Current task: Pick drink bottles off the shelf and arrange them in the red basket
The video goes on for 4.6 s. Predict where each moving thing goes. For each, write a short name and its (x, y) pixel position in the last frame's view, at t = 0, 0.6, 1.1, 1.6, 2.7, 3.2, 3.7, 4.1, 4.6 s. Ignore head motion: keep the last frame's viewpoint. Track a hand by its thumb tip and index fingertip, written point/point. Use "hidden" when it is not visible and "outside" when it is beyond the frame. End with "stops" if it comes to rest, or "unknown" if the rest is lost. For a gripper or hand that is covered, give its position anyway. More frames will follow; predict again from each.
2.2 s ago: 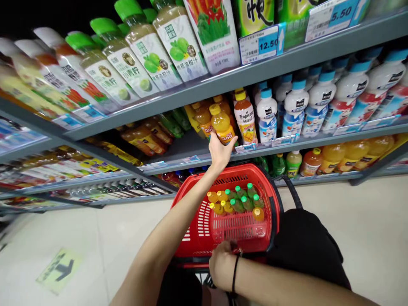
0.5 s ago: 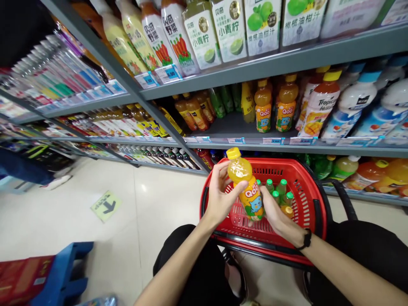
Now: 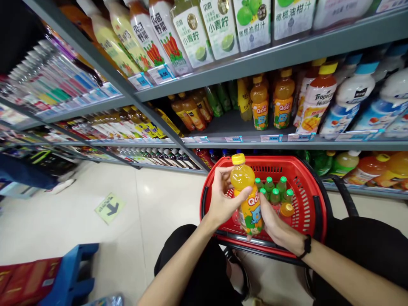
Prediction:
Qoo orange juice bottle: (246, 195) (246, 195) (247, 196) (247, 196) (240, 192) (237, 191) (242, 197) (232, 191) (227, 186)
left hand: (251, 188)/(234, 173) (251, 187)/(237, 174) (252, 186)/(238, 174) (251, 186)/(237, 173) (240, 176)/(234, 167) (237, 175)/(234, 161) (230, 172)/(235, 163) (210, 165)/(226, 161) (207, 165)/(222, 159)
right hand: (252, 189)/(239, 193) (256, 189)/(234, 200) (256, 190)/(236, 200) (254, 192)/(237, 197) (250, 190)/(238, 194) (247, 189)/(236, 192) unknown

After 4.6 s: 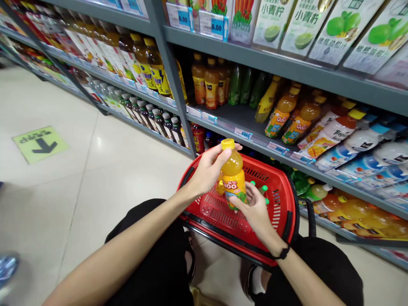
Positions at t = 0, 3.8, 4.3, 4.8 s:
Qoo orange juice bottle: (233, 176) hidden hidden (265, 215)
Qoo orange juice bottle: (282, 113) (282, 113) (284, 114) (288, 135)
right hand: (231, 197)/(238, 184) (258, 214)/(252, 213) (259, 210)/(252, 211) (268, 188)/(264, 182)

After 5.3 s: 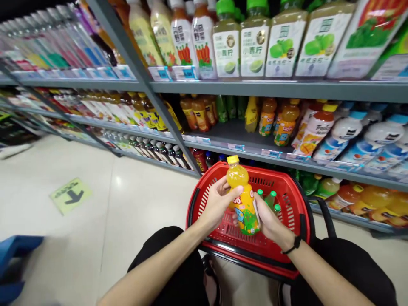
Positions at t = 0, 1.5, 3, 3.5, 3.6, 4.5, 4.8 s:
Qoo orange juice bottle: (242, 196) (246, 198) (253, 214) stops
left hand: (246, 190)/(241, 179) (246, 198)/(236, 179) (250, 209)/(240, 188) stops
right hand: (247, 189)/(236, 196) (250, 195)/(240, 207) (253, 204)/(236, 233) stops

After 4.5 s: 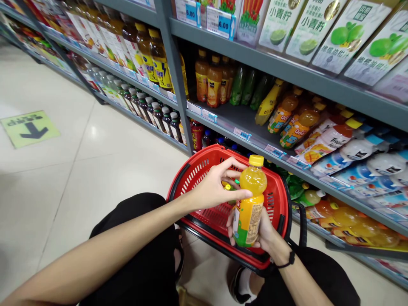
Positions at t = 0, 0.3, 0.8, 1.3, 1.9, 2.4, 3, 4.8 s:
Qoo orange juice bottle: (249, 202) (249, 202) (249, 201) (249, 200) (239, 181) (236, 182) (233, 187) (230, 206)
left hand: (251, 197)/(245, 174) (251, 197)/(245, 174) (252, 195)/(247, 174) (251, 196)/(248, 173) (230, 153)/(238, 151) (212, 149)/(241, 151) (235, 156)/(241, 154) (255, 201)/(250, 199)
right hand: (252, 195)/(220, 220) (251, 195)/(221, 218) (251, 194)/(220, 217) (252, 193)/(222, 214) (245, 203)/(236, 192) (233, 210)/(248, 190) (233, 210)/(244, 188) unknown

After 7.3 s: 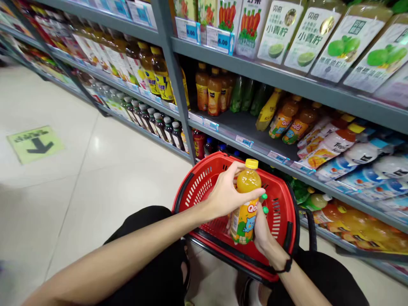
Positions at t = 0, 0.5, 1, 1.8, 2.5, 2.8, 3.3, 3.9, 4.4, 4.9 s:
right hand: (253, 193)/(230, 199) (251, 194)/(234, 198) (251, 194)/(236, 200) (251, 194)/(233, 199) (252, 194)/(235, 199) (253, 193)/(234, 197) (251, 194)/(234, 199) (251, 195)/(239, 203) stops

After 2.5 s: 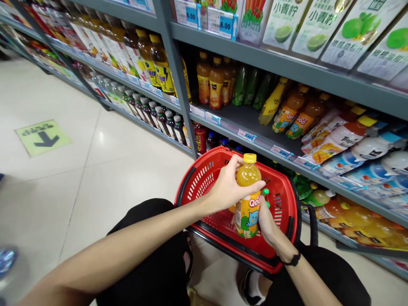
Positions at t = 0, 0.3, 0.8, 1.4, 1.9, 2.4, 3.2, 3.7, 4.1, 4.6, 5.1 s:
Qoo orange juice bottle: (247, 196) (247, 197) (247, 197) (247, 197) (247, 197) (247, 198) (247, 197) (245, 179) (246, 177) (245, 175) (251, 180)
left hand: (266, 184)/(249, 170) (265, 185)/(248, 170) (265, 185)/(247, 170) (264, 185)/(249, 171) (264, 186)/(248, 171) (265, 185)/(249, 171) (265, 184)/(249, 171) (248, 155)/(245, 148) (231, 144)/(243, 144) (227, 142)/(245, 140) (246, 154)/(253, 152)
right hand: (254, 188)/(237, 193) (255, 188)/(235, 191) (253, 188)/(236, 193) (253, 189)/(241, 197) (256, 189)/(240, 197) (252, 189)/(240, 197) (254, 188)/(238, 196) (249, 198)/(248, 186) (244, 200)/(263, 183) (249, 197)/(259, 184) (266, 188)/(244, 210)

